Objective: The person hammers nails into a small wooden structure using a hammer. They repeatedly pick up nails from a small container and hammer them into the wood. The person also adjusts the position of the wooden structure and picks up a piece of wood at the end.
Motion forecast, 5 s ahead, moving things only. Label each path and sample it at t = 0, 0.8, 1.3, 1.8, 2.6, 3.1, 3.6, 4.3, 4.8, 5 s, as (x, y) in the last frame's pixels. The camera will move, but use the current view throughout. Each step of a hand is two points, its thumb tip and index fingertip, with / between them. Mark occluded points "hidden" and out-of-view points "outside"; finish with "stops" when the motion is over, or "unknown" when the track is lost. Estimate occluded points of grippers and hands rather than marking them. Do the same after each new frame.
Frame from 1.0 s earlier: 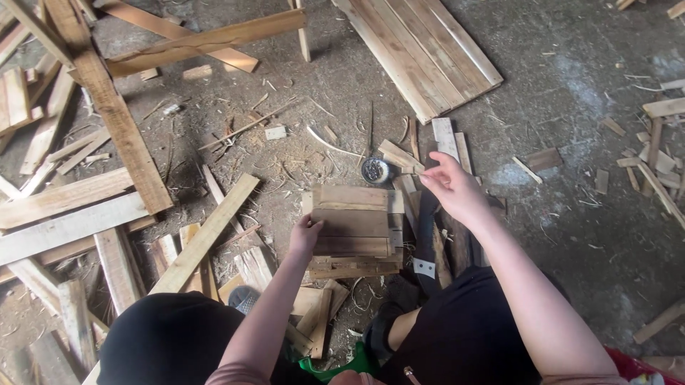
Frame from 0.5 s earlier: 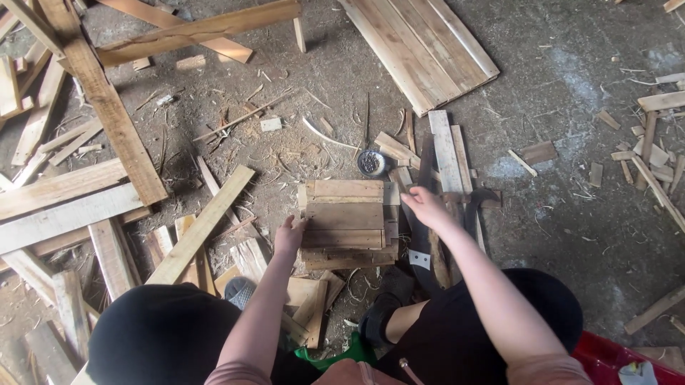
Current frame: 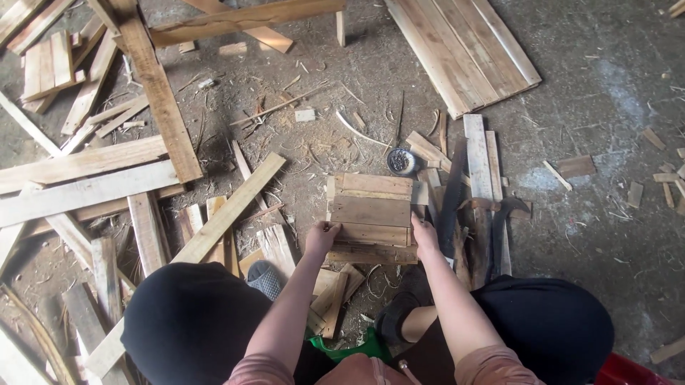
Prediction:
small square wooden panel: (370, 211) (232, 210) (237, 225) stops
small wooden box structure: (371, 250) (376, 224) (375, 223) (366, 219) (327, 231) (360, 232) (357, 202) (328, 165) (323, 168) (323, 168)
long pale wooden plank: (212, 230) (212, 230) (212, 230) (212, 230) (155, 283) outside (130, 128) (140, 139) (144, 143) (172, 126)
left hand: (341, 227)/(334, 227) (224, 234)/(220, 243) (287, 237)/(268, 225) (133, 182)/(124, 156) (96, 329)/(108, 322) outside (17, 114)/(102, 92) unknown
right hand: (410, 212)/(420, 223) (401, 215)/(423, 227) (404, 215)/(424, 227) (407, 216)/(429, 228) (414, 227)/(422, 234) (418, 212)/(423, 220) (493, 157)/(494, 163) (384, 193)/(386, 207) (394, 232)/(393, 235) (369, 244)/(375, 238)

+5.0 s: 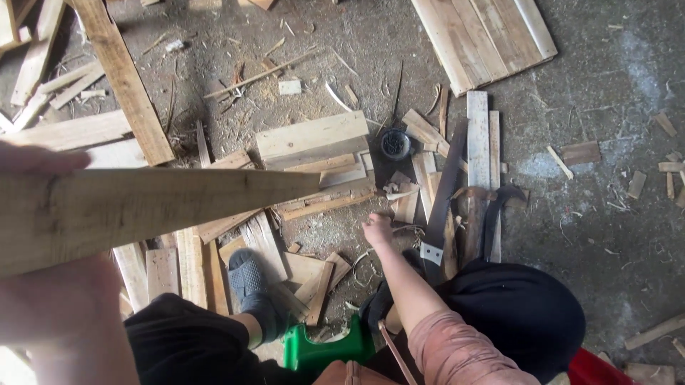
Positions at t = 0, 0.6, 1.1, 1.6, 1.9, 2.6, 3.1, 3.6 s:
long pale wooden plank: (107, 210) (142, 199) (101, 199) (112, 177) (88, 216) (129, 212) (86, 253) (29, 267)
short narrow brown wood strip: (320, 293) (320, 293) (323, 299) (330, 265) (334, 241) (351, 256) stops
left hand: outside/(40, 165) (78, 200)/(107, 134) (178, 185)/(117, 104) (226, 188)/(205, 144) (219, 218)/(190, 179) (248, 211)/(187, 154) (240, 234)/(176, 178) (272, 263)/(207, 207)
right hand: (365, 222)/(371, 214) (417, 244)/(430, 229) (334, 274)/(342, 274) (345, 297)/(344, 280) (355, 245)/(356, 234) (303, 310)/(306, 302) (294, 304)/(299, 304) (293, 313)/(298, 306)

